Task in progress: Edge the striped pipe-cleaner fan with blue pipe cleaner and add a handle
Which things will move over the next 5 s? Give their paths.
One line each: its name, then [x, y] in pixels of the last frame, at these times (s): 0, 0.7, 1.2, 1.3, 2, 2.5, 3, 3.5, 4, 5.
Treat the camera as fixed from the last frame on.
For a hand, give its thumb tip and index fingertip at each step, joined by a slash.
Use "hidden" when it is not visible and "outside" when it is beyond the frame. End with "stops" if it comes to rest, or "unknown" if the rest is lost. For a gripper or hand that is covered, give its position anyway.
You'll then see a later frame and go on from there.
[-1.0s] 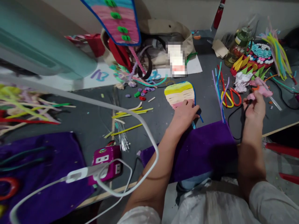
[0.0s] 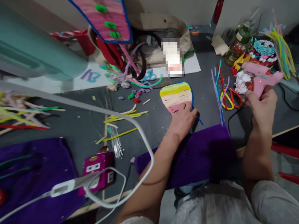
pink hot glue gun: [261, 77] [214, 86] [212, 89] [211, 89] [209, 99] [208, 99] [206, 100] [206, 100] stops
left hand: [194, 116]/[194, 114] [196, 125]/[195, 115] [191, 115]/[194, 115] [191, 115]/[193, 116] [191, 116]/[193, 119] [192, 116]/[192, 121] [191, 120]/[194, 120] stops
right hand: [247, 91]/[249, 84] [207, 96]/[209, 90] [206, 98]/[207, 91] [206, 98]/[207, 91] [208, 107]/[206, 103] [207, 107]/[206, 103] [208, 108]/[204, 103] [208, 108]/[204, 105] [208, 108]/[206, 107] [208, 109]/[206, 108]

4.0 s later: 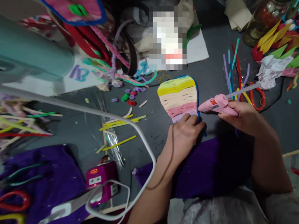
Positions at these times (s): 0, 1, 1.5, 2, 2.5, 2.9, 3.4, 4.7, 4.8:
pink hot glue gun: [218, 105] [218, 106] [217, 105] [219, 107] [219, 107] [219, 108] [230, 95] [276, 91] [276, 92]
right hand: [220, 115]/[217, 111] [221, 115]/[218, 113] [221, 115]/[218, 113] [222, 117]/[222, 117] [223, 118]/[222, 118] [223, 119]/[227, 121] [228, 108]/[231, 107] [257, 105]/[246, 103] [232, 102]/[232, 95]

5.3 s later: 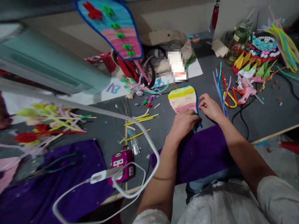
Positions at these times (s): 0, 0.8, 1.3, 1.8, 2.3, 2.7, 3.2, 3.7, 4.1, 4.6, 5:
right hand: [202, 107]/[199, 101] [201, 108]/[197, 101] [201, 108]/[196, 100] [201, 108]/[195, 100] [201, 108]/[195, 99] [201, 107]/[194, 98] stops

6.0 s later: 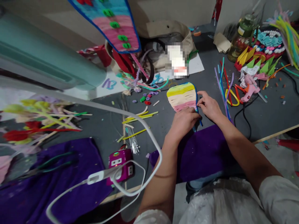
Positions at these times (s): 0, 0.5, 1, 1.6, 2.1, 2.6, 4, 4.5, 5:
left hand: [196, 118]/[201, 118] [196, 118]/[200, 118] [196, 117]/[200, 118] [196, 118]/[200, 118] [197, 117]/[200, 118] [194, 117]/[200, 117] [190, 119]/[194, 119] [189, 118]/[193, 117] [189, 118]/[190, 118]

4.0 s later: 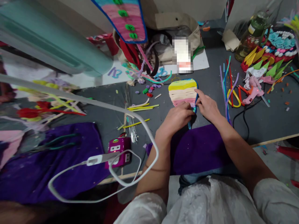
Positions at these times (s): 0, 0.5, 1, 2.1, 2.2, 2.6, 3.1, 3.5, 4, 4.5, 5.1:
yellow, cream and pink striped pipe-cleaner fan: [183, 94] [183, 94] [183, 94] [183, 94] [183, 94] [182, 94] [183, 95] [187, 90] [187, 90] [179, 83] [176, 78]
dark blue pipe cleaner edging: [197, 96] [197, 96] [197, 96] [196, 95] [196, 94] [196, 94] [196, 94] [201, 93] [201, 93] [196, 81] [195, 74]
left hand: [189, 116]/[193, 117] [188, 114]/[192, 115] [188, 115]/[190, 115] [187, 113]/[189, 114] [188, 113]/[189, 114] [187, 113]/[188, 113] [176, 103]/[171, 109] [184, 102]/[176, 102] [187, 112]/[182, 102] [189, 105]/[182, 95] [191, 102]/[183, 92]
right hand: [200, 105]/[193, 90] [200, 105]/[192, 90] [199, 105]/[192, 90] [199, 106]/[194, 92] [197, 108]/[191, 100] [191, 112]/[191, 113] [192, 111]/[192, 112] [192, 110]/[192, 112] [192, 110]/[192, 112] [194, 102]/[195, 104] [196, 100]/[196, 101]

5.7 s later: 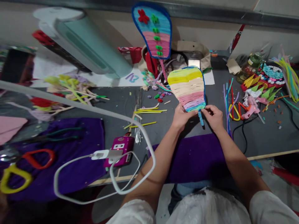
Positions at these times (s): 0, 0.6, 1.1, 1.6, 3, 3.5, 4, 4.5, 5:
yellow, cream and pink striped pipe-cleaner fan: [188, 89] [187, 88] [187, 89] [184, 86] [188, 88] [185, 91] [183, 91] stops
dark blue pipe cleaner edging: [205, 87] [203, 86] [203, 87] [201, 84] [204, 87] [200, 88] [198, 88] stops

